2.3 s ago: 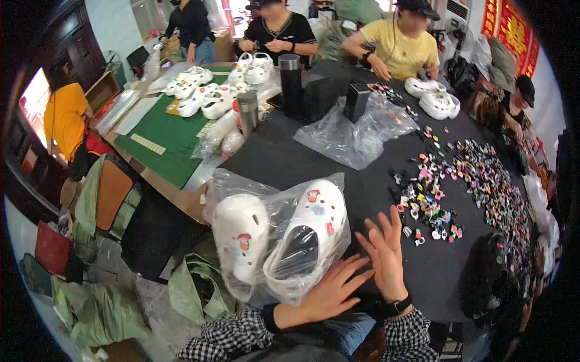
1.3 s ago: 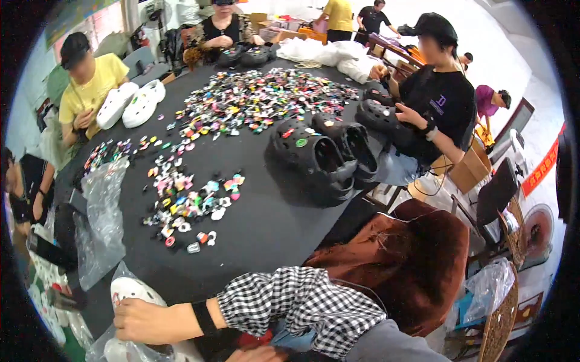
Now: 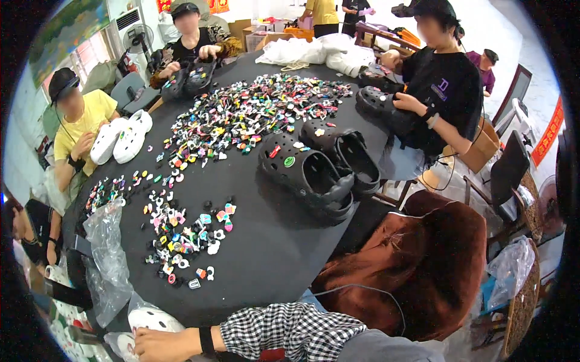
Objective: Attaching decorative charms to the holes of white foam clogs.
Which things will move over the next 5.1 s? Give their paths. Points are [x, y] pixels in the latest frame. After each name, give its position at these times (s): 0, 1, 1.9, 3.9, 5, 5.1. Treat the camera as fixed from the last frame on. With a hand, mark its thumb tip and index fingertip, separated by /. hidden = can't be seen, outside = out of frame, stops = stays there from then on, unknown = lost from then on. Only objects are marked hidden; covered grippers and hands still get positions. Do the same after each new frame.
pair of white foam clogs: [152, 330] [169, 348] [169, 348] [167, 359] [167, 349] [168, 349]
clear plastic bag: [145, 332] [166, 347] [166, 347] outside [168, 349] [169, 348]

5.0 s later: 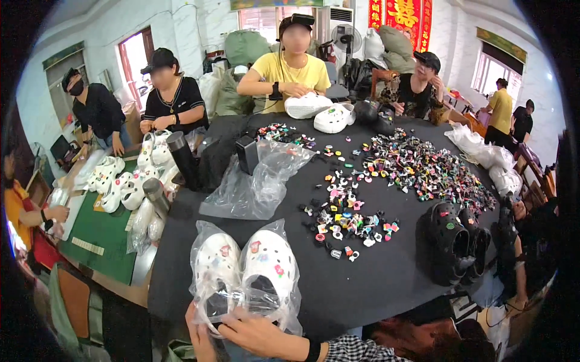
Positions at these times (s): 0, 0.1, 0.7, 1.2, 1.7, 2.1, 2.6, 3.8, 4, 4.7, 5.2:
pair of white foam clogs: [245, 276] [245, 277] [243, 278] [241, 276] [255, 272] [254, 284] [253, 304] [310, 296] [339, 290] [244, 274] [252, 267]
clear plastic bag: [245, 276] [245, 276] [244, 278] [244, 273] [259, 273] [227, 273] [213, 293] [196, 284] [211, 281] [212, 226] [212, 226]
left hand: [199, 323]/[197, 308] [201, 322]/[197, 308] [198, 323]/[193, 307] [193, 325]/[189, 306] [212, 317]/[195, 291] [256, 299]/[243, 276] [200, 305]/[190, 288] [145, 260]/[142, 249] [146, 274]/[134, 246] [188, 275]/[183, 253] [194, 307]/[181, 285]
right hand: [234, 341]/[223, 328] [233, 340]/[223, 328] [238, 341]/[228, 328] [227, 335]/[220, 325] [237, 327]/[234, 310] outside [280, 360]/[279, 349] [355, 325]/[357, 315] [383, 318]/[391, 309] [289, 313]/[293, 310] [280, 315]/[278, 308]

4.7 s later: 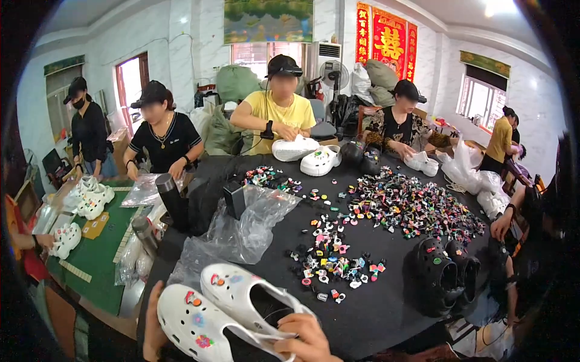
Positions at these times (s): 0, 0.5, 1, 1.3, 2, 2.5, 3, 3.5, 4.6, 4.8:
pair of white foam clogs: [231, 315] [238, 308] [250, 316] [253, 304] [246, 307] stops
clear plastic bag: [199, 267] [199, 267] [194, 293] [129, 297] [216, 188] [176, 204] [261, 151] [255, 226] [269, 220] [269, 220]
black power bank: [234, 199] [234, 199] [234, 199] [234, 199] [236, 201] [237, 202] [310, 121] [239, 197] [243, 203] [243, 203]
left hand: [176, 312]/[171, 291] [183, 343]/[170, 321] [187, 342]/[182, 321] [95, 311]/[67, 280] [141, 173]/[120, 138] [146, 200]/[118, 149] [233, 145]/[212, 100] [232, 242]/[222, 228] [249, 360]/[217, 323] [250, 355]/[224, 323]
right hand: [275, 350]/[278, 348] [267, 352]/[264, 346] [283, 343]/[287, 343] [278, 338]/[276, 331] [285, 163]/[281, 146] [230, 198]/[239, 181] [309, 114]/[322, 110] [233, 193]/[244, 181] [290, 346]/[275, 307] [280, 343]/[276, 315]

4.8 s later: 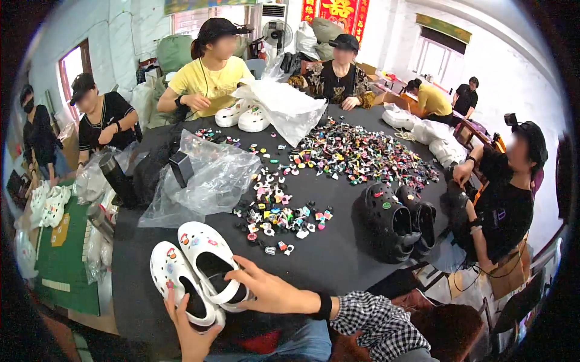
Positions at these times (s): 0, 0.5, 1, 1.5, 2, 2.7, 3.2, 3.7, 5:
left hand: [217, 324]/[184, 295] [174, 312]/[159, 292] [164, 310]/[158, 294] [166, 310]/[160, 293] [164, 309]/[157, 291] [168, 315]/[154, 290] [164, 310]/[157, 294] [164, 312]/[157, 293] [169, 314]/[158, 295]
right hand: [240, 307]/[229, 278] [234, 315]/[221, 290] [235, 311]/[223, 292] [234, 310]/[222, 288] [230, 312]/[219, 286] [228, 310]/[218, 284] [234, 312]/[222, 283] [362, 268]/[371, 247] [405, 269]/[409, 251]

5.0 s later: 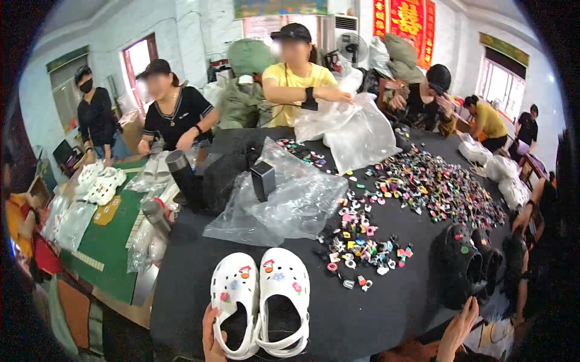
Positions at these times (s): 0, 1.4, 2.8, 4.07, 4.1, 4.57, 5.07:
pair of white foam clogs: [260, 300] [260, 300] [261, 299] [242, 280] [245, 280] [245, 281] [248, 286]
left hand: [221, 330]/[212, 307] [224, 334]/[225, 313] [250, 357]/[219, 316] [220, 302]/[192, 267] [220, 300]/[193, 266] [207, 287]/[186, 260] [208, 300]/[203, 281]
right hand: [461, 314]/[471, 297] [466, 312]/[473, 297] [267, 354]/[251, 332] [255, 260]/[242, 254] [256, 258]/[244, 253] [255, 259]/[243, 257] [251, 271]/[247, 276]

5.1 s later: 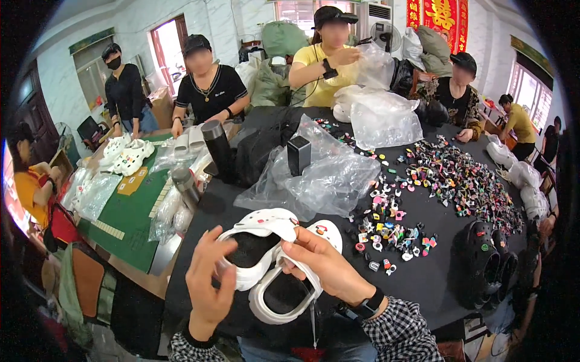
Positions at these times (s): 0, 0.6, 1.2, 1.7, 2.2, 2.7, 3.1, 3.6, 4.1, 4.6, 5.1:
pair of white foam clogs: [276, 258] [276, 263] [267, 269] [278, 275] [278, 275] [278, 275] [280, 278] stops
small round shoe charm: hidden hidden hidden hidden hidden hidden [360, 246] [360, 246] [360, 246] [361, 242] [373, 231]
left hand: [235, 269]/[232, 248] [238, 302]/[234, 291] [241, 311]/[230, 298] [267, 332]/[245, 309] [271, 333]/[250, 311] [272, 336]/[255, 314] [265, 336]/[258, 319] [292, 330]/[287, 304] [292, 343]/[290, 322] [291, 345]/[288, 328] [291, 344]/[288, 327]
right hand: [284, 240]/[278, 246] [263, 281]/[261, 279] [416, 298]/[430, 278] [458, 310]/[483, 295] [463, 313]/[483, 296] [430, 306]/[448, 284] [329, 320]/[324, 291] [329, 331]/[321, 299] [383, 251]/[376, 241] [366, 247]/[361, 244] [377, 234]/[372, 226]

